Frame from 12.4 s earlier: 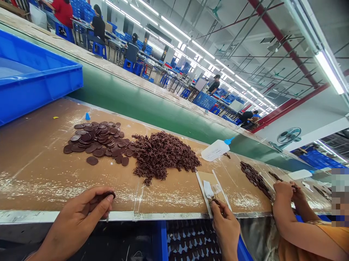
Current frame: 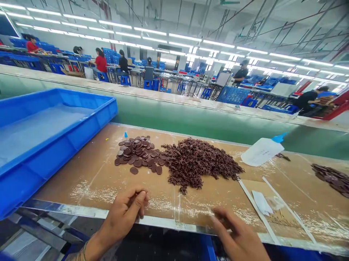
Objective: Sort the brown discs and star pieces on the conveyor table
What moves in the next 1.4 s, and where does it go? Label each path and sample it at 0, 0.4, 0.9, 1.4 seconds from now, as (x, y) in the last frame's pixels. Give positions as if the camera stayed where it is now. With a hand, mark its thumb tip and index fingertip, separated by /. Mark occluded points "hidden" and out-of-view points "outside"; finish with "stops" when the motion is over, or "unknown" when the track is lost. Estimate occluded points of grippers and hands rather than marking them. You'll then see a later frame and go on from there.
left hand: (144, 192)/(147, 196) (150, 176)/(158, 172) (161, 175)/(161, 173) (154, 171)/(157, 173)
right hand: (210, 211)/(210, 207) (196, 187)/(197, 182) (199, 191)/(199, 185) (203, 194)/(199, 189)

